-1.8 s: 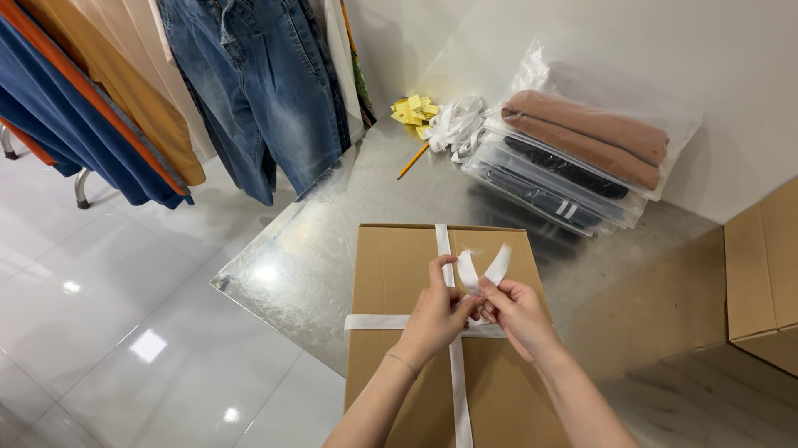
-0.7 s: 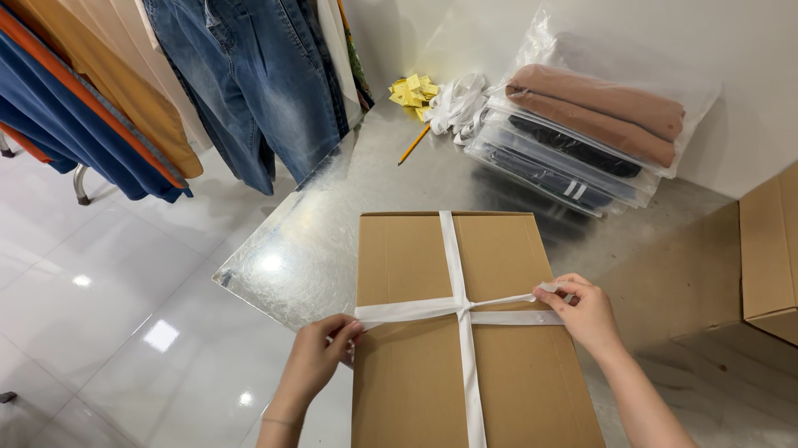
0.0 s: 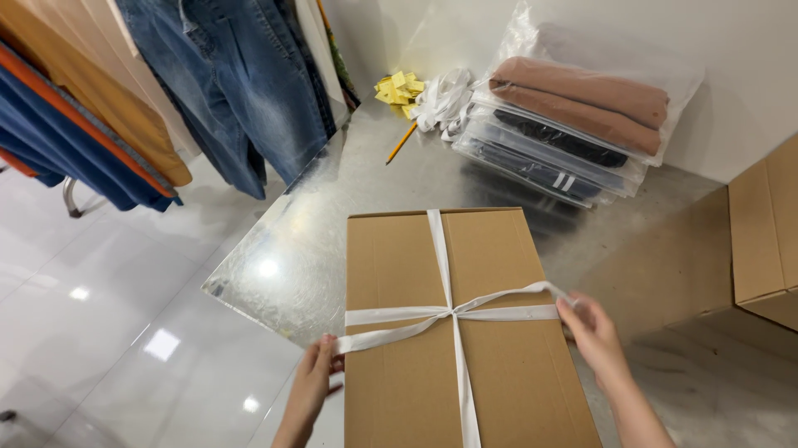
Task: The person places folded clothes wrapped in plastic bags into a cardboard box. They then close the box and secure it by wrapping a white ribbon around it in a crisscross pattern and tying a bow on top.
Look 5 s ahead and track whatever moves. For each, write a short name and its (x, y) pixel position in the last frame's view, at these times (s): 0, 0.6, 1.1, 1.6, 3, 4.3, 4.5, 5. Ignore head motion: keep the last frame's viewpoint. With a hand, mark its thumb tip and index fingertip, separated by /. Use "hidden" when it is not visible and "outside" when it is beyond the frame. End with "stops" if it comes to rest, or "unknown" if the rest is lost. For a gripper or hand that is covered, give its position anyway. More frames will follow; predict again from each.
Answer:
flat brown cardboard box: (454, 319) (426, 291) (389, 286) (441, 305) (461, 312) stops
white ribbon: (453, 312) (428, 269) (390, 263) (441, 291) (463, 308) stops
left hand: (325, 336)/(341, 342) (280, 331)/(310, 324) (344, 378)/(336, 381) (288, 390)/(250, 380) (443, 313)/(447, 297) (415, 324)/(413, 313) (449, 335)/(423, 346) (466, 314)/(431, 327)
right hand: (562, 303)/(565, 296) (525, 324)/(513, 308) (465, 330)/(455, 326) (537, 349)/(515, 355) (501, 326)/(500, 303) (492, 288)/(495, 288) (489, 295)/(500, 304) (495, 285)/(489, 299)

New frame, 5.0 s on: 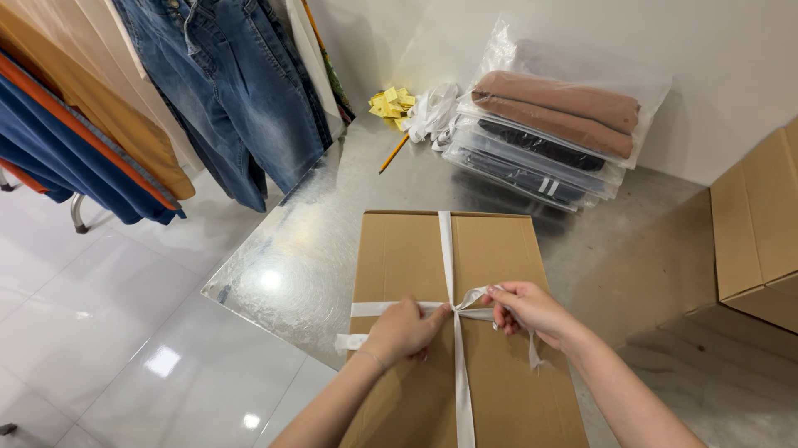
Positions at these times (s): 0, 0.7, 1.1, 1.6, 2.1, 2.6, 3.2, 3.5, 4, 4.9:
left hand: (461, 315)/(428, 330) (439, 294)/(450, 299) (434, 299)/(445, 304) (446, 287)/(454, 285) (447, 292)/(445, 292) (453, 297)/(444, 286) (447, 305)/(437, 284) (450, 308)/(440, 283) (455, 296)/(449, 286) (418, 302)/(419, 291)
right hand: (490, 288)/(484, 302) (483, 280)/(478, 284) (482, 286)/(478, 286) (472, 289)/(469, 280) (475, 286)/(475, 273) (468, 296)/(455, 288) (466, 295)/(461, 289) (467, 303)/(462, 303) (464, 301)/(471, 305) (497, 306)/(500, 281)

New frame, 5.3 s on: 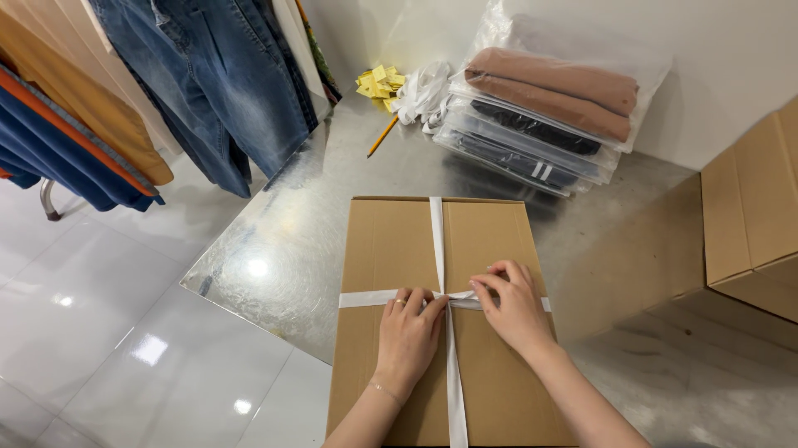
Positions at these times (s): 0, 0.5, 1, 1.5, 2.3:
flat brown cardboard box: (444, 309) (444, 309) (444, 309) (444, 309) (572, 324)
white ribbon: (445, 299) (445, 296) (446, 299) (444, 302) (565, 311)
left hand: (433, 306)/(444, 298) (432, 320)/(444, 312) (413, 363)/(426, 355) (326, 365)/(327, 357) (455, 324)/(456, 327)
right hand: (476, 285)/(472, 282) (468, 292)/(459, 289) (485, 346)/(473, 332) (535, 334)/(538, 313) (664, 385)/(646, 389)

